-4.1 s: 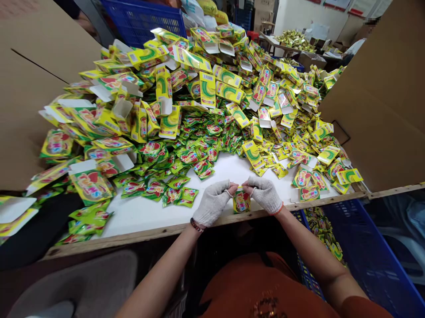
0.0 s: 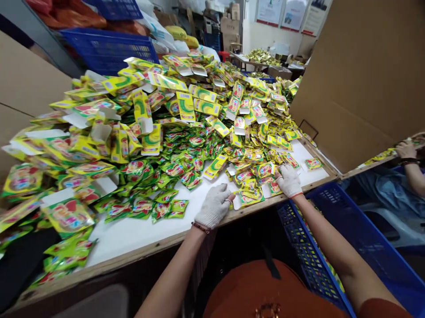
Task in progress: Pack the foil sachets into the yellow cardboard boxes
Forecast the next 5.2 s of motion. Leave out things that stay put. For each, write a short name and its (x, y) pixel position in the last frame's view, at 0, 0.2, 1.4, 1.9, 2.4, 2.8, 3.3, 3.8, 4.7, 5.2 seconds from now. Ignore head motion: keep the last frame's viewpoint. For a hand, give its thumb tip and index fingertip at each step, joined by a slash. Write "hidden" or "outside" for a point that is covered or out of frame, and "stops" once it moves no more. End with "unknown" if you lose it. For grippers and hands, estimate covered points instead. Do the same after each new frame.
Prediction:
yellow cardboard box: (215, 167) (215, 167) (215, 167) (215, 167) (215, 167) (215, 167) (215, 167) (215, 167) (214, 188) (221, 199)
bunch of foil sachets: hidden hidden hidden hidden (236, 183) (235, 188) (239, 194) (236, 186) stops
right hand: (276, 171)/(277, 169) (276, 172)/(277, 170) (261, 158)/(264, 155) unknown

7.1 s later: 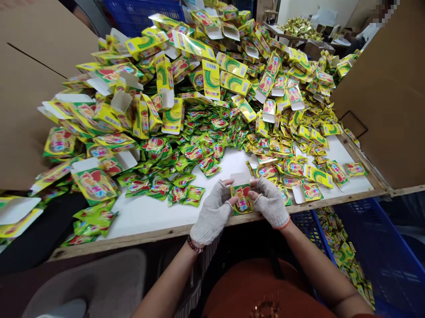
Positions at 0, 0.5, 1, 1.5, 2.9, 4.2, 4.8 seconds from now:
bunch of foil sachets: hidden hidden hidden hidden (267, 184) (248, 184) (277, 180)
left hand: (238, 196)/(233, 182) (240, 189)/(234, 173) (236, 186)/(233, 188) (237, 198)/(235, 186) (218, 173)/(214, 172) (245, 186)/(234, 185) (250, 165)/(254, 163)
right hand: (249, 192)/(250, 186) (250, 186)/(250, 186) (243, 186)/(241, 187) (249, 197)/(240, 196) (271, 187)/(270, 184) (250, 187)/(254, 192) (274, 178)/(275, 174)

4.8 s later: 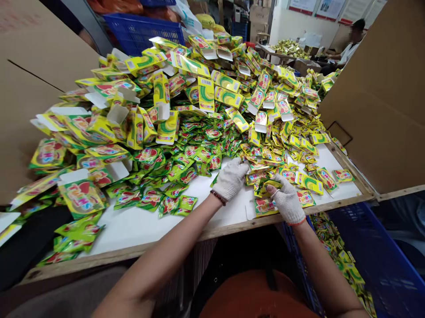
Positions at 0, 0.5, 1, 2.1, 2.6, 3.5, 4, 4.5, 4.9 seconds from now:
yellow cardboard box: (256, 176) (251, 189) (229, 182) (239, 202) (240, 203) (238, 203) (234, 209) stops
bunch of foil sachets: (268, 187) (274, 198) hidden (249, 193) (250, 195) hidden hidden hidden hidden
left hand: (242, 173)/(247, 171) (224, 183)/(229, 187) (241, 188)/(228, 177) (235, 209)/(237, 194) (239, 208)/(238, 190) (235, 202)/(232, 188) (231, 199)/(225, 190) (231, 198)/(231, 199) (229, 203)/(231, 202)
right hand: (265, 185)/(267, 182) (277, 191)/(268, 186) (238, 210)/(231, 207) (251, 196)/(247, 195) (248, 196)/(246, 191) (247, 196)/(248, 188) (237, 199)/(233, 197) (237, 198)/(236, 197) (241, 203)/(235, 203)

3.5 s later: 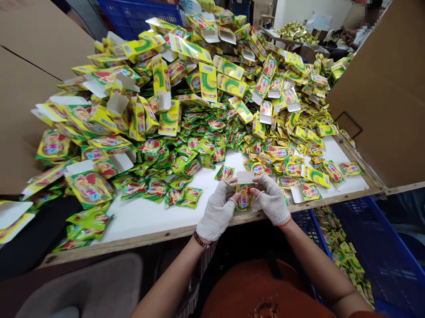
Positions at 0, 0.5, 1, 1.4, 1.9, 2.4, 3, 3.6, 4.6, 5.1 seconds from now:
yellow cardboard box: (244, 195) (240, 201) (240, 202) (240, 203) (359, 213) hidden hidden hidden hidden hidden
yellow cardboard box: (259, 168) (259, 168) (259, 168) (259, 168) (259, 168) (259, 168) (259, 168) (264, 168) (245, 192) (245, 190)
bunch of foil sachets: hidden hidden hidden hidden hidden (265, 181) (245, 188) (286, 180) (264, 185) (262, 185)
left hand: (241, 194)/(237, 180) (236, 191)/(230, 182) (237, 190)/(236, 191) (234, 195)/(237, 194) (225, 184)/(226, 180) (230, 175)/(227, 171) (247, 187)/(242, 185) (260, 177)/(258, 167) (242, 199)/(241, 186) (243, 196)/(241, 182)
right hand: (252, 188)/(253, 181) (243, 191)/(238, 189) (243, 191)/(241, 189) (246, 195)/(240, 195) (307, 173)/(282, 173) (266, 185)/(264, 181) (248, 192)/(251, 183) (285, 176)/(285, 174) (260, 185)/(261, 183) (261, 184)/(255, 180)

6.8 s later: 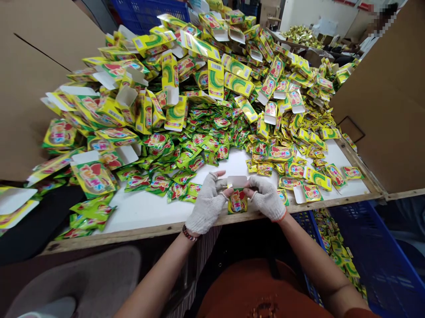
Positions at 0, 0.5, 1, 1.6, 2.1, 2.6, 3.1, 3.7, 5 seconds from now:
yellow cardboard box: (237, 199) (237, 200) (237, 200) (378, 277) hidden hidden hidden hidden hidden
yellow cardboard box: (270, 199) (270, 199) (270, 199) (270, 199) (270, 199) hidden hidden hidden (254, 172)
bunch of foil sachets: hidden hidden hidden (263, 167) (264, 170) (244, 189) (248, 189) (249, 190) (260, 192)
left hand: (234, 188)/(228, 176) (233, 185)/(233, 187) (228, 192)/(234, 188) (218, 162)/(214, 153) (216, 172)/(216, 169) (239, 186)/(239, 181) (241, 186)/(242, 189) (248, 189)/(244, 186) unknown
right hand: (243, 190)/(242, 189) (238, 187)/(236, 187) (245, 193)/(240, 190) (266, 169)/(264, 160) (264, 173)/(262, 170) (243, 193)/(249, 195) (251, 187)/(256, 194) (251, 188)/(264, 194) (258, 192)/(257, 189)

